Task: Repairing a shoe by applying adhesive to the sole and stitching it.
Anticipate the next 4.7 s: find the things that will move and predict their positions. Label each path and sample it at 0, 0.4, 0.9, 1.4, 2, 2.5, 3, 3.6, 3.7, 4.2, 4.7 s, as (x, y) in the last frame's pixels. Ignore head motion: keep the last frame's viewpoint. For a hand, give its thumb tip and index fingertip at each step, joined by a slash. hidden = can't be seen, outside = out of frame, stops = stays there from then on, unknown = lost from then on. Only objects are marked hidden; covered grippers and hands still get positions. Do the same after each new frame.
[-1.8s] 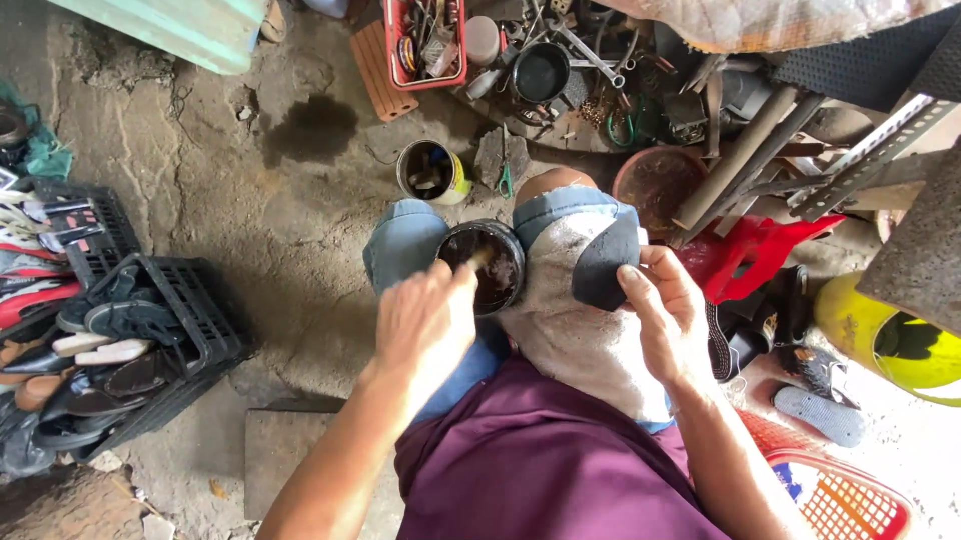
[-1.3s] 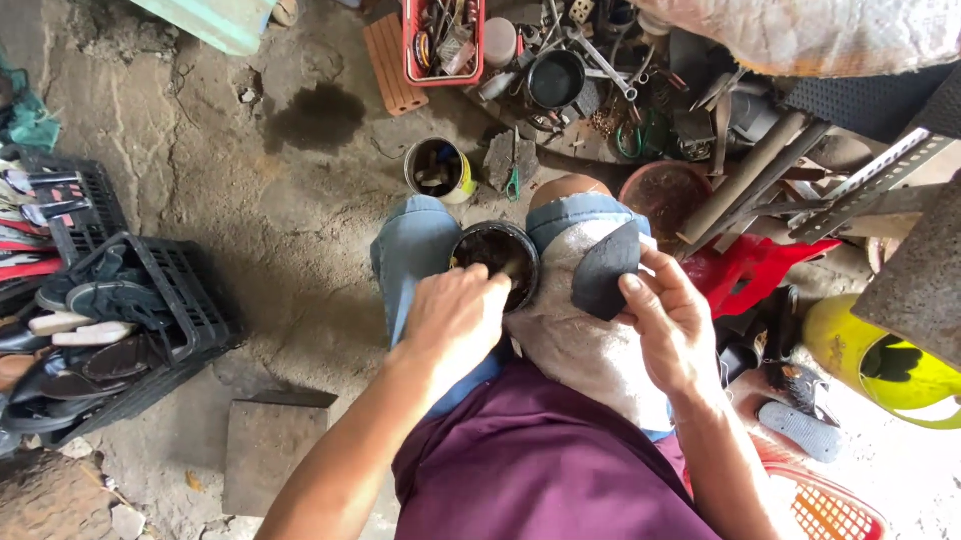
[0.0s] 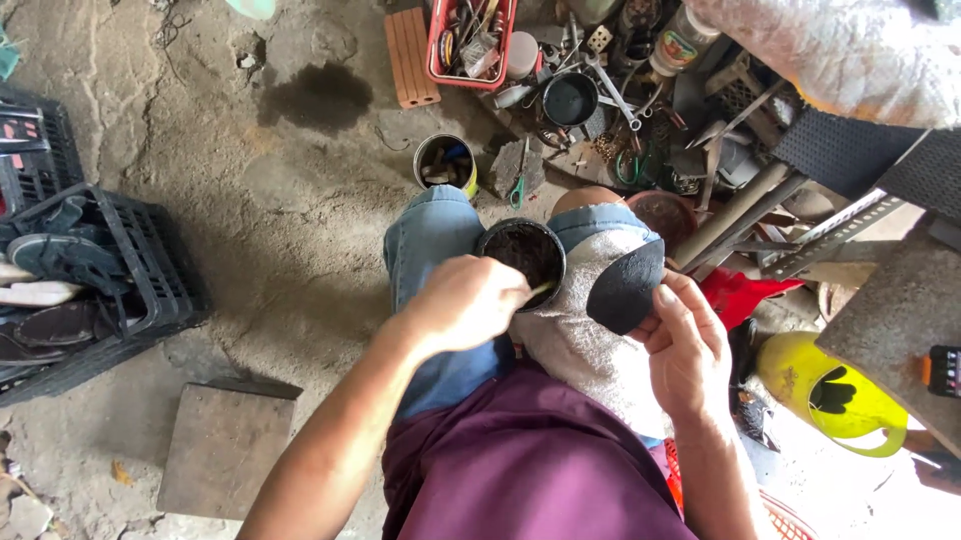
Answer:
black rubber sole piece: (625, 288) (624, 294) (602, 293) (639, 288) (622, 294) (574, 288) (550, 342) (594, 297) (594, 296) (575, 353) (572, 342)
yellowish glue toothbrush: (536, 289) (527, 284) (484, 311) (501, 303) (534, 287) (495, 359) (511, 328) (538, 333) (546, 382) (539, 333) (544, 340)
left hand: (505, 298)/(501, 317) (505, 292)/(507, 311) (437, 326)/(466, 314) (482, 327)/(495, 316) (515, 288)/(523, 292) (453, 397)/(463, 373) (464, 354)/(491, 338) (502, 370)/(531, 354) (503, 383)/(531, 374) (500, 352)/(524, 351) (495, 346)/(522, 345)
right hand: (657, 291)/(642, 269) (658, 296)/(642, 271) (629, 301)/(619, 274) (671, 293)/(657, 268) (649, 300)/(641, 266) (601, 300)/(600, 269) (577, 344)/(561, 305) (619, 306)/(618, 274) (622, 304)/(617, 272) (601, 346)/(587, 314) (593, 343)/(579, 304)

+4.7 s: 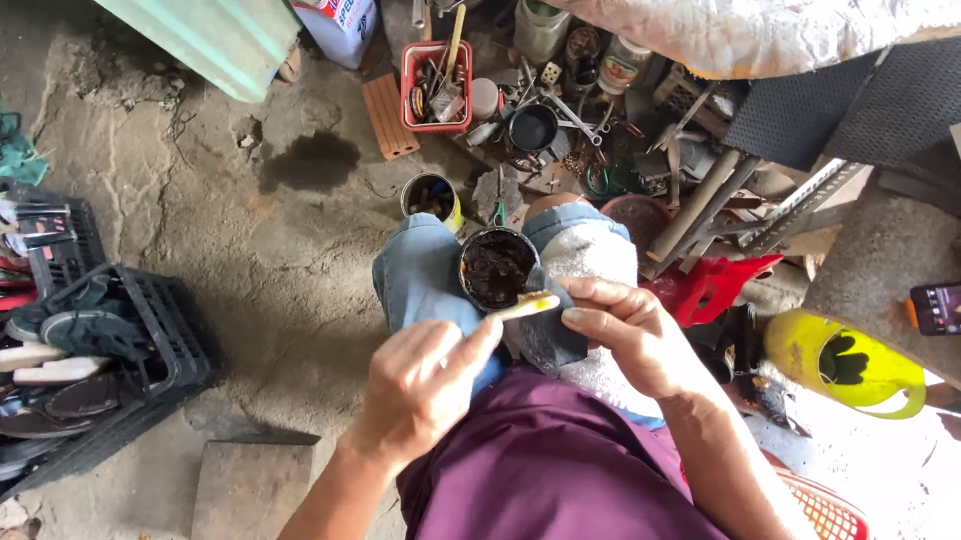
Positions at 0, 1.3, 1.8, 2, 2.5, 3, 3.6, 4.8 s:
black rubber sole piece: (550, 324) (549, 320) (552, 308) (566, 282) (630, 251) (609, 272) (609, 269) (577, 284)
yellowish glue toothbrush: (512, 312) (519, 309) (506, 286) (523, 334) (482, 270) (493, 262) (506, 268) (440, 308)
left hand: (473, 329)/(489, 313) (483, 340)/(505, 327) (469, 317)/(493, 305) (475, 346)/(504, 335) (473, 300)/(476, 298) (482, 288)/(485, 291) (493, 286)/(496, 292) (403, 342)/(415, 324)
right hand: (568, 321)/(551, 288) (576, 318)/(562, 295) (578, 311)/(565, 286) (584, 287)/(581, 261) (633, 272)/(649, 236) (609, 289)/(633, 253) (612, 291)/(621, 251) (576, 284)/(571, 249)

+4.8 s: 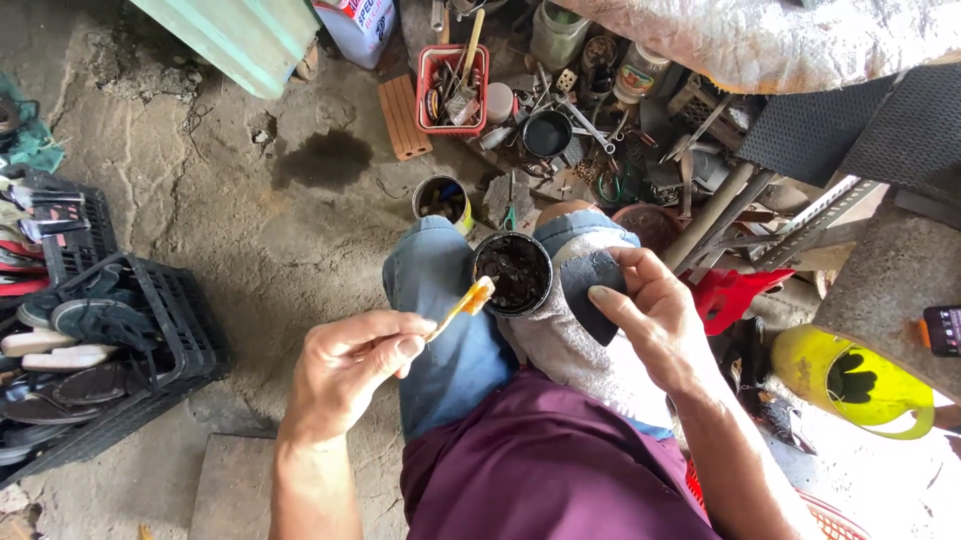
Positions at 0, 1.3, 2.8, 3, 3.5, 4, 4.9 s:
black rubber sole piece: (592, 293) (579, 308) (588, 282) (584, 284) (590, 298) (600, 261) (594, 298)
yellowish glue toothbrush: (455, 312) (561, 300) (556, 329) (554, 328) (560, 294) (572, 301) (553, 269)
left hand: (418, 344)/(430, 327) (516, 329)/(535, 307) (523, 359)/(544, 336) (524, 353)/(540, 332) (522, 322)/(552, 310) (529, 327)/(567, 312) (521, 303)/(548, 286)
right hand: (591, 292)/(586, 257) (585, 311)/(589, 278) (607, 282)/(604, 255) (637, 269)/(606, 264) (686, 262)/(594, 278) (729, 275)/(615, 247) (713, 291)/(610, 280)

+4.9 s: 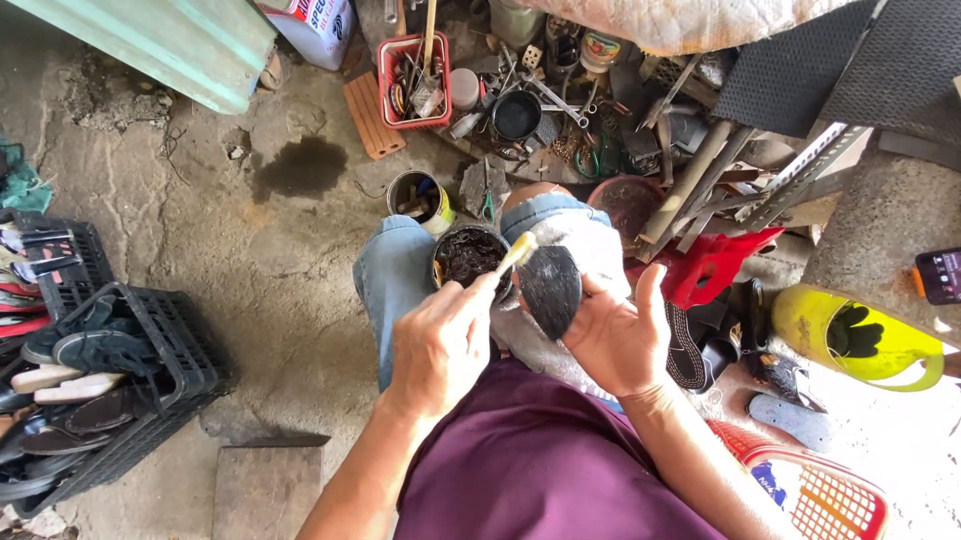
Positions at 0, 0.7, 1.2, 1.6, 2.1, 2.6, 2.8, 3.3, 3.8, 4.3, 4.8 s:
black rubber sole piece: (550, 288) (562, 258) (585, 245) (577, 245) (582, 238) (567, 254) (559, 267) (554, 274) (548, 286) (562, 277) (568, 290)
yellowish glue toothbrush: (506, 262) (531, 298) (520, 302) (548, 319) (542, 319) (548, 323) (544, 315) (548, 286) (538, 289) (535, 279) (528, 281)
left hand: (477, 300)/(502, 281) (504, 330)/(523, 310) (481, 334)/(504, 309) (507, 338)/(526, 319) (502, 340)/(524, 325) (508, 348)/(528, 334) (506, 333)/(521, 317) (518, 309)/(538, 294) (513, 314)/(531, 299) (512, 311)/(529, 289) (500, 317)/(519, 296)
right hand: (671, 269)/(561, 268) (699, 249)/(552, 227) (729, 246)/(578, 212) (728, 244)/(568, 213) (740, 238)/(575, 204) (727, 256)/(561, 226) (716, 269)/(548, 244) (711, 279)/(578, 259) (681, 293)/(566, 265) (691, 281)/(574, 254) (676, 262)/(558, 259)

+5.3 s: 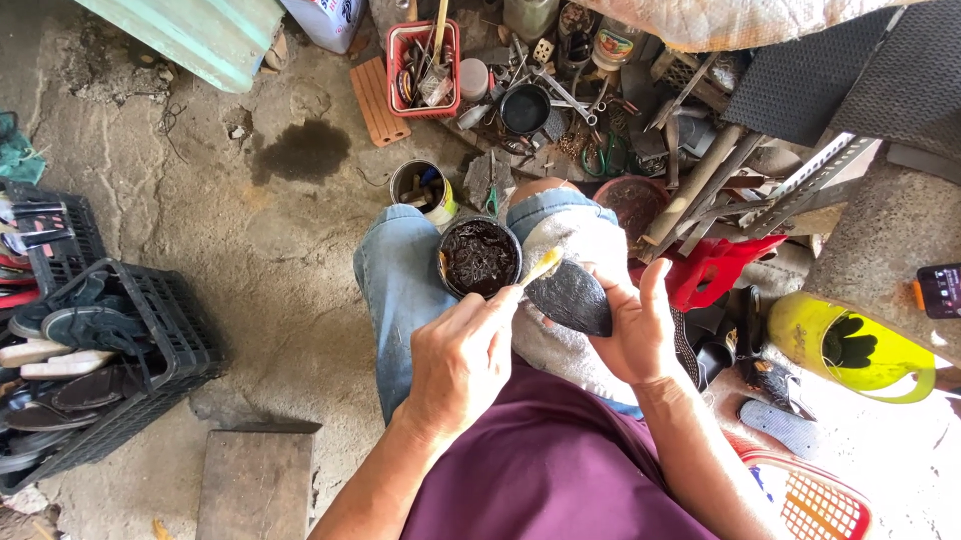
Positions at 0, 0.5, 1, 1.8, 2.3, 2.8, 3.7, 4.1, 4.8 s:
black rubber sole piece: (569, 297) (561, 304) (584, 295) outside outside stops
yellowish glue toothbrush: (530, 276) (525, 278) (439, 256) (357, 314) (364, 298) (367, 304) (459, 276) (441, 294) (463, 280)
left hand: (500, 308)/(522, 287) (495, 313)/(516, 288) (420, 302)/(425, 278) (347, 346)/(334, 331) (351, 325)/(354, 317) (350, 332)/(355, 328) (438, 300)/(441, 291) (416, 331)/(417, 322) (434, 323)/(430, 316)
right hand: (666, 264)/(558, 271) (650, 270)/(546, 273) (680, 245)/(569, 264) outside (772, 69)/outside outside (592, 293)/(599, 262) (555, 301)/(569, 250) (490, 312)/(516, 221)

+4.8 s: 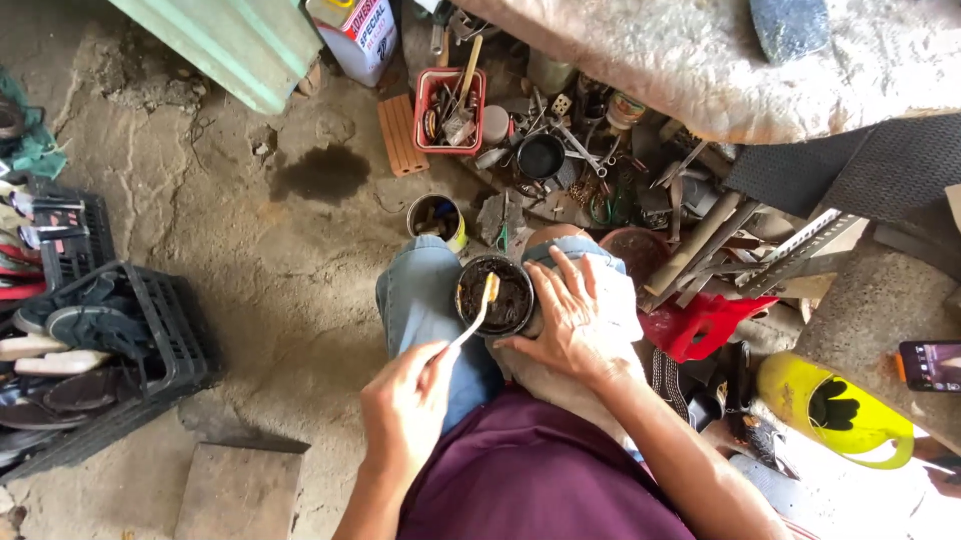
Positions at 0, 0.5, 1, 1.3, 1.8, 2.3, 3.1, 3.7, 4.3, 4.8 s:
yellowish glue toothbrush: (479, 316) (506, 301) (504, 306) (502, 315) (503, 316) (393, 350) (368, 262) (421, 270) (454, 312) hidden
black glue jar: (494, 297) (494, 297) (494, 297) (494, 297) (499, 294) (386, 325) (352, 241) (404, 258) (421, 307) (435, 322)
round black jar lid: (539, 156) (539, 156) (539, 156) (539, 156) (539, 156) (539, 156) (539, 156) (507, 172) (463, 295) (476, 313)
left hand: (450, 356)/(446, 348) (497, 306)/(491, 314) (490, 318)/(488, 328) (468, 337)/(432, 268) (489, 374)/(378, 277) (291, 356)/(344, 288) (305, 238)/(348, 204) (349, 261)/(386, 230) (364, 289)/(408, 259) (374, 313)/(405, 269)
right hand: (498, 347)/(531, 264) (509, 352)/(529, 266) (513, 350)/(528, 266) (506, 350)/(533, 261) (514, 359)/(544, 256) (465, 304)/(420, 260) (576, 173)/(585, 187) (519, 163)/(533, 166) (442, 360)/(457, 280) (439, 374)/(452, 271)

